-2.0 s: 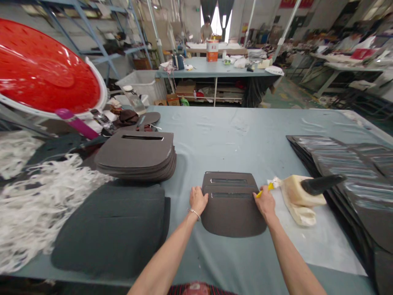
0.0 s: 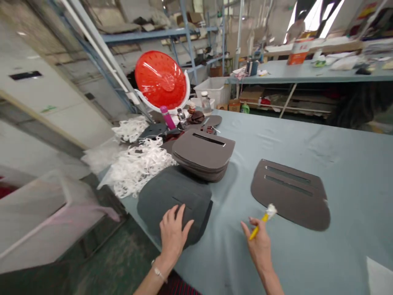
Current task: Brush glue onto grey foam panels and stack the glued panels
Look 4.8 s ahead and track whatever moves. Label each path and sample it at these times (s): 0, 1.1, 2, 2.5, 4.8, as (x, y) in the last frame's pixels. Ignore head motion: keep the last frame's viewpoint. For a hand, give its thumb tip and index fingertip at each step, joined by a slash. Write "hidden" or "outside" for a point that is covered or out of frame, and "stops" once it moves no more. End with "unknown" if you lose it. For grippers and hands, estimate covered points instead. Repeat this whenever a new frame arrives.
yellow-handled glue brush: (264, 220) (219, 203) (262, 214) (358, 226) (234, 181)
dark green fabric piece: (174, 201) (183, 204) (211, 209) (281, 212) (246, 194)
left hand: (189, 218)/(184, 205) (156, 183)/(153, 179) (195, 185)/(193, 186) (256, 187)/(256, 185) (179, 163)/(179, 153)
right hand: (246, 223)/(253, 219) (213, 210)/(210, 205) (252, 218)/(251, 216) (335, 224)/(336, 222) (231, 183)/(240, 181)

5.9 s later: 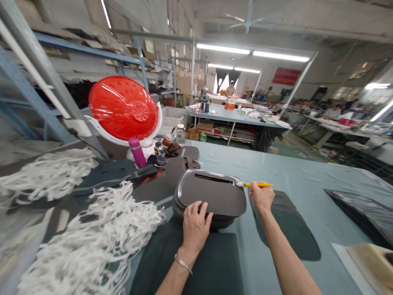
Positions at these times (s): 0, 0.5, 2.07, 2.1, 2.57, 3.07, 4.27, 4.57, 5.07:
yellow-handled glue brush: (253, 184) (197, 213) (254, 195) (253, 196) (255, 198) (258, 199) (324, 225) (322, 223) (320, 223)
grey foam panel with one slot: (212, 193) (212, 193) (212, 194) (214, 196) (223, 197) (236, 200) (281, 236) stops
left hand: (210, 214)/(208, 204) (188, 190)/(193, 187) (216, 197)/(215, 197) (220, 197)/(220, 197) unknown
right hand: (257, 184)/(255, 188) (199, 215)/(197, 213) (253, 192)/(254, 190) (251, 194)/(252, 191) unknown

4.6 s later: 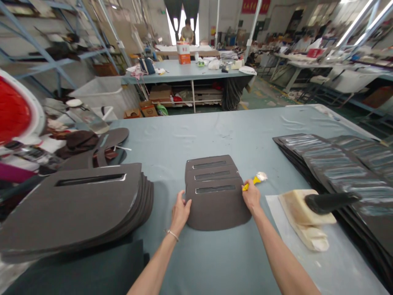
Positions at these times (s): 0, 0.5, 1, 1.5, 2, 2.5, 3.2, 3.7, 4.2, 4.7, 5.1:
yellow-handled glue brush: (254, 182) (253, 182) (250, 179) (245, 168) (240, 167) (242, 167) (250, 167) (248, 175) stops
left hand: (189, 200)/(185, 192) (189, 201)/(188, 194) (190, 202)/(189, 195) (192, 197)/(193, 189) (192, 198)/(193, 190) (192, 198)/(193, 190) (192, 198)/(193, 189) (191, 196)/(187, 192) (192, 196)/(187, 185) (191, 197)/(189, 184) (190, 193)/(185, 184)
right hand: (245, 187)/(245, 185) (243, 186)/(246, 184) (242, 186)/(243, 184) (243, 178)/(239, 175) (241, 177)/(236, 174) (241, 177)/(237, 174) (242, 178)/(242, 175) (237, 187)/(240, 181) (238, 187)/(240, 182) (239, 184)/(240, 182) (240, 184)/(240, 181)

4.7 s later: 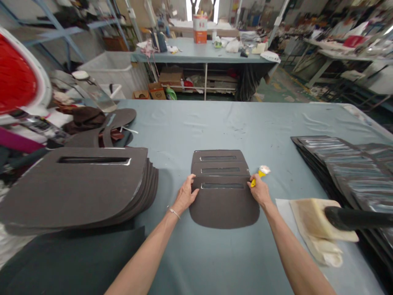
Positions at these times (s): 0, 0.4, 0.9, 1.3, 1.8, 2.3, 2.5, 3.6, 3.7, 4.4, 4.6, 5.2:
yellow-handled glue brush: (259, 176) (260, 177) (263, 177) (266, 176) (214, 179) (214, 180) (214, 181) (211, 183) (210, 184) (211, 184) (212, 183) (266, 176)
left hand: (197, 190)/(196, 177) (196, 186)/(192, 176) (195, 185)/(191, 177) (191, 178)/(193, 176) (194, 177)/(195, 177) (194, 175)/(195, 177) (194, 176)/(195, 178) (194, 176)/(193, 180) (194, 177)/(193, 180) (194, 175)/(194, 177) (193, 176)/(196, 175) (199, 190)/(201, 185)
right hand: (250, 183)/(251, 181) (250, 183)/(251, 180) (249, 183)/(252, 180) (250, 182)/(253, 179) (207, 190)/(205, 189) (207, 191)/(205, 189) (208, 192)/(205, 189) (207, 194)/(203, 192) (207, 195)/(203, 193) (208, 195)/(204, 193) (208, 195)/(204, 192) (256, 182)/(255, 179)

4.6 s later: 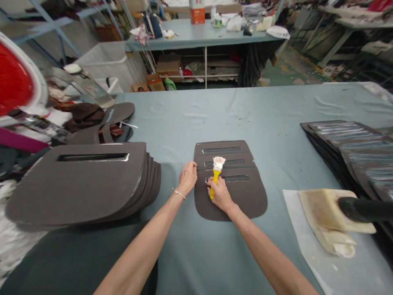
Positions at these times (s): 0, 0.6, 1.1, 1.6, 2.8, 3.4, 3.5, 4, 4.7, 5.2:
yellow-handled glue brush: (216, 176) (273, 167) (267, 161) (261, 157) (228, 168) (231, 170) stops
left hand: (196, 169)/(198, 168) (202, 183)/(204, 178) (202, 183)/(204, 178) (201, 183)/(204, 179) (201, 184)/(202, 178) (200, 184)/(201, 178) (200, 184)/(201, 179) (199, 184)/(202, 179) (199, 179)/(200, 174) (199, 176)/(199, 173)
right hand: (212, 188)/(207, 186) (262, 173)/(262, 170) (257, 166)/(257, 166) (258, 169)/(253, 164) (228, 179)/(226, 179) (230, 181)/(227, 181) stops

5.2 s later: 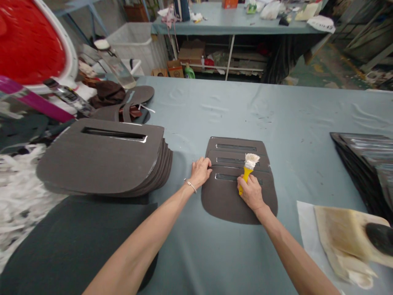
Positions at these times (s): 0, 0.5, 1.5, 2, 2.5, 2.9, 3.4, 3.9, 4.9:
yellow-handled glue brush: (247, 172) (247, 173) (249, 173) (285, 182) (280, 178) (279, 171) (249, 158) (249, 157) (283, 173)
left hand: (210, 171)/(211, 167) (211, 167)/(210, 167) (221, 173)/(227, 168) (224, 180)/(233, 173) (224, 181)/(231, 172) (223, 180)/(226, 171) (226, 185)/(233, 175) (225, 186)/(233, 177) (216, 186)/(219, 177)
right hand: (241, 183)/(238, 181) (241, 183)/(238, 181) (241, 183)/(239, 181) (271, 188)/(268, 186) (269, 184)/(265, 181) (269, 179)/(264, 177) (245, 169)/(242, 169) (246, 168)/(242, 168) (268, 178)/(267, 178)

